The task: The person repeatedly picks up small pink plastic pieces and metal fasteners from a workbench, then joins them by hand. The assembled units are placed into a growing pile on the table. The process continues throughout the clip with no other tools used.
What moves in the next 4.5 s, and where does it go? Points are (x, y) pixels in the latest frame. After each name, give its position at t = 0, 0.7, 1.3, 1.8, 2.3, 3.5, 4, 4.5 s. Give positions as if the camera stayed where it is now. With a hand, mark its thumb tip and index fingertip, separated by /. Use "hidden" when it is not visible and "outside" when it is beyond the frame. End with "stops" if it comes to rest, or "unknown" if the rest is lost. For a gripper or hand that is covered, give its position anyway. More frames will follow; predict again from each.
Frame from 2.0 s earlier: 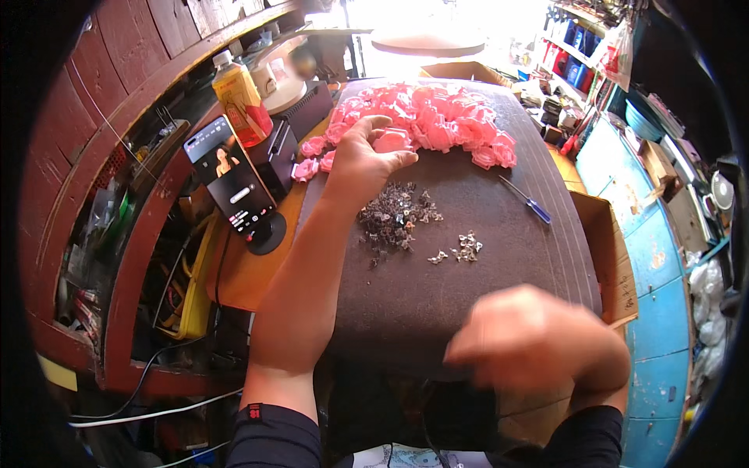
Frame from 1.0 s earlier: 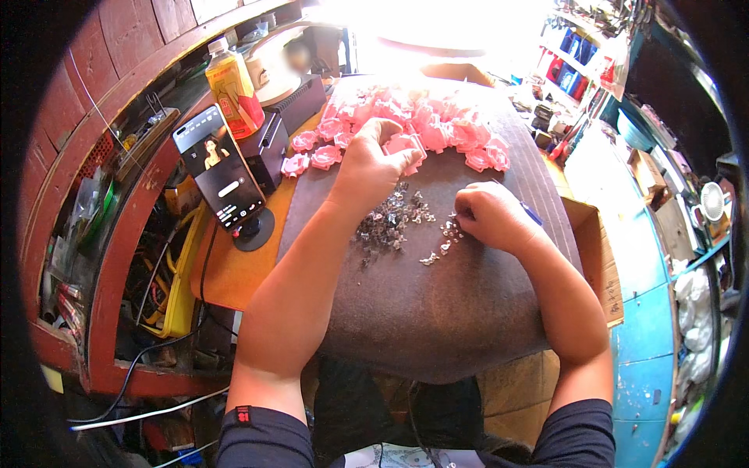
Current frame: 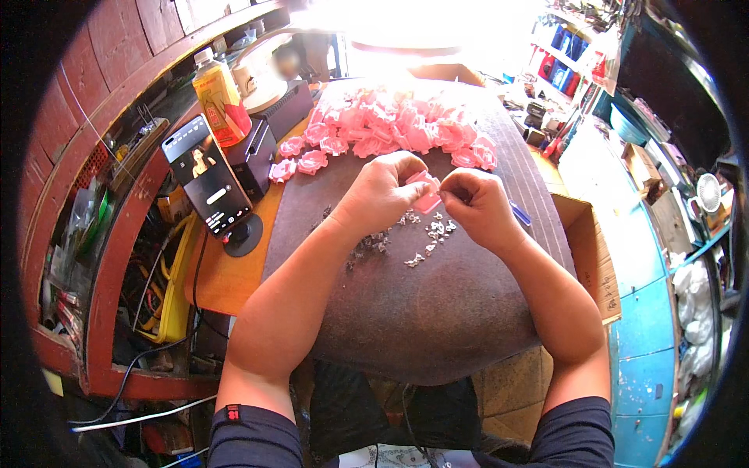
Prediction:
pink plastic flower: (425, 194) (427, 202) (423, 186) (428, 185) (407, 161) (419, 219) (426, 190) (430, 195)
small metal fastener: hidden hidden hidden hidden (419, 216) (438, 192) (436, 195) hidden
left hand: (427, 188)/(424, 176) (429, 197)/(427, 189) (429, 191)/(429, 170) (432, 195)/(435, 170) (400, 148)/(401, 135) (432, 204)/(426, 197) (414, 184)/(431, 168) (432, 185)/(438, 175)
right hand: (442, 197)/(444, 196) (436, 202)/(447, 201) (435, 193)/(433, 188) (432, 196)/(431, 191) (424, 221)/(426, 214) (439, 194)/(441, 195) (441, 197)/(442, 196) (437, 201)/(437, 200)

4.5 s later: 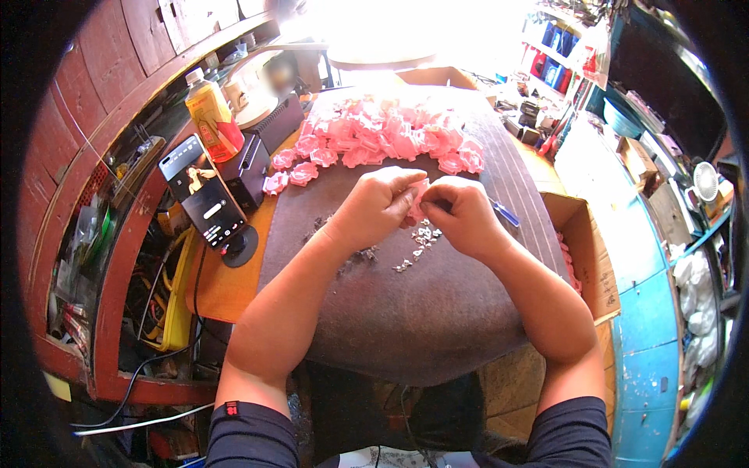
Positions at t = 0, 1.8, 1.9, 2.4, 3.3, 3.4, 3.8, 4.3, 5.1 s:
pink plastic flower: (415, 201) (420, 181) (446, 157) hidden hidden hidden hidden hidden hidden
pink plastic flower: (303, 173) (303, 173) (303, 173) (299, 158) (385, 155) (393, 161) (394, 173) (406, 221) (413, 222)
left hand: (417, 191)/(423, 181) (420, 189)/(418, 157) (399, 168)/(391, 145) (337, 162)/(313, 141) (375, 165)/(375, 157) (380, 164)/(382, 149) (384, 162)/(387, 151) (417, 205)/(413, 194) (422, 203)/(427, 199)
right hand: (422, 207)/(423, 206) (421, 191)/(418, 191) (466, 161)/(456, 162) (441, 180)/(440, 169) (430, 202)/(428, 194) (430, 208)/(427, 200) (432, 223)/(433, 218) (431, 197)/(428, 200) (432, 198)/(432, 195)

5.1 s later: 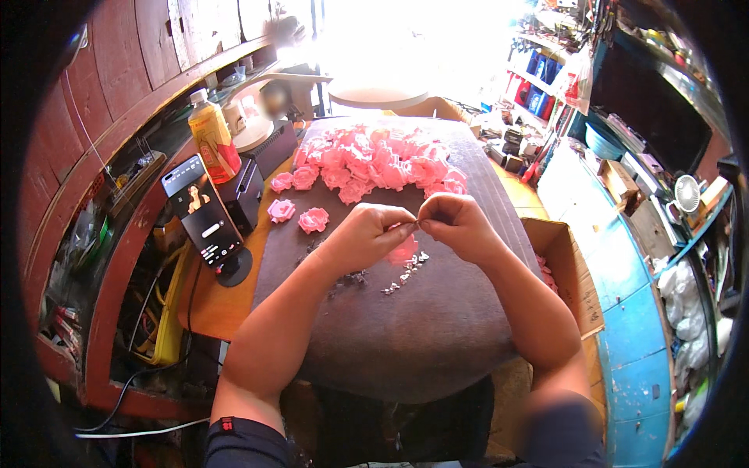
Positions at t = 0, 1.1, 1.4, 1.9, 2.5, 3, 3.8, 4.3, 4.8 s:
pink plastic flower: (401, 248) (402, 247) (402, 250) (402, 250) (401, 250) (405, 222) (408, 233) (398, 219) (403, 217)

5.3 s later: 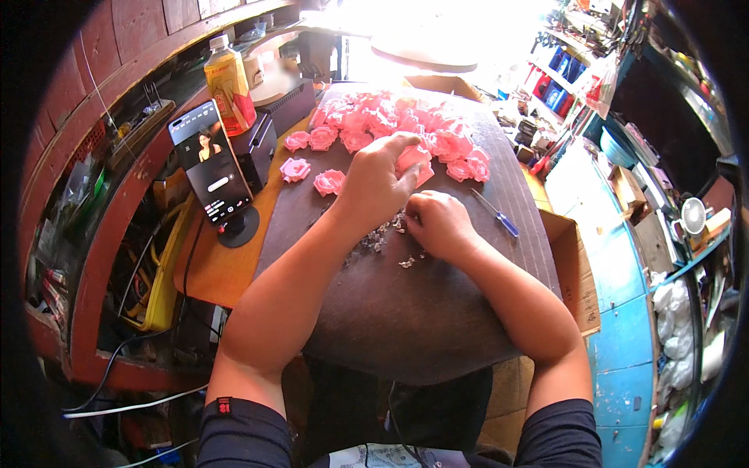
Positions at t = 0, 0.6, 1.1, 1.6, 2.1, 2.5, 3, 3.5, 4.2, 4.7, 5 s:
pink plastic flower: (414, 163) (412, 223) (417, 215) (425, 199) (427, 202) (426, 199) (427, 191) (432, 188) (434, 179) (486, 151) (569, 235)
left hand: (415, 163)/(414, 139) (429, 207)/(422, 200) (425, 199)/(427, 189) (422, 189)/(426, 178) (426, 193)/(430, 182) (425, 188)/(427, 177) (420, 180)/(423, 170) (427, 178)/(432, 167) (433, 187)/(438, 161) (373, 143)/(370, 130) (335, 183)/(323, 173)
right hand: (409, 217)/(415, 217) (433, 196)/(432, 198) (445, 195)/(444, 195) (436, 209)/(437, 205) (431, 213)/(440, 213) (436, 208)/(439, 206) (433, 213)/(436, 209) (448, 190)/(449, 181) (444, 192)/(439, 192) (493, 161)/(485, 163) (465, 174)/(456, 163)

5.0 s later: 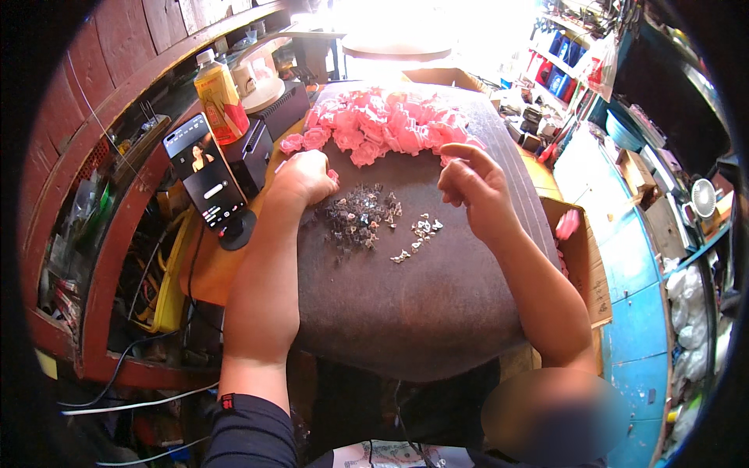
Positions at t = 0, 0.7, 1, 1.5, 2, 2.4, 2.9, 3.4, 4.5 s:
pink plastic flower: (331, 178) (379, 160) (405, 197) (408, 212) (414, 182) (418, 184) (420, 189) (420, 180) (416, 177)
left hand: (330, 183)/(320, 174) (374, 157)/(374, 156) (413, 187)/(414, 183) (421, 192)/(417, 191) (409, 177)/(416, 166) (413, 182)/(421, 165) (420, 192)/(425, 170) (417, 185)/(422, 162) (417, 187)/(418, 159)
right hand: (454, 165)/(445, 155) (401, 217)/(407, 215) (429, 178)/(429, 190) (428, 186)/(424, 188) (433, 186)/(431, 188) (429, 190)/(430, 194) (429, 194)/(432, 195) (433, 183)/(432, 186) (426, 191)/(424, 186)

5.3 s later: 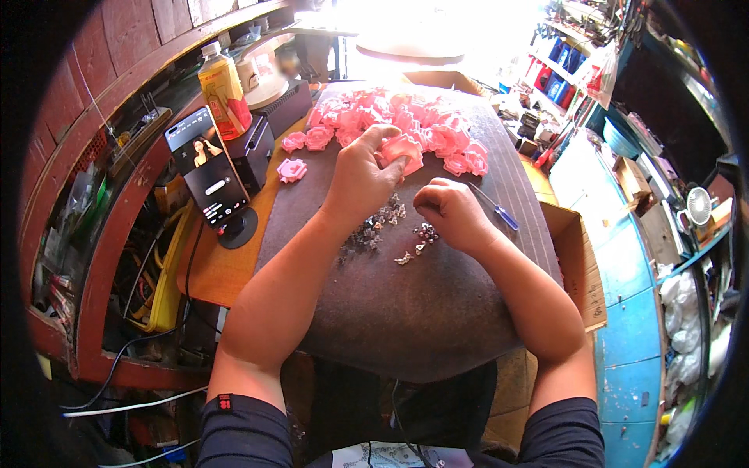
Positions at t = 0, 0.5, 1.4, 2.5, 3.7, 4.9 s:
pink plastic flower: (401, 153) (402, 153) (411, 202) hidden (426, 190) (420, 185)
left hand: (402, 158)/(395, 133) (403, 157)/(396, 133) (422, 199)/(418, 183) (421, 201)/(418, 196) (420, 185)/(426, 172) (413, 174)/(423, 171)
right hand: (424, 211)/(421, 205) (433, 220)/(436, 217) (434, 181)/(432, 188) (430, 192)/(430, 197) (432, 199)/(432, 198) (432, 213)/(428, 203)

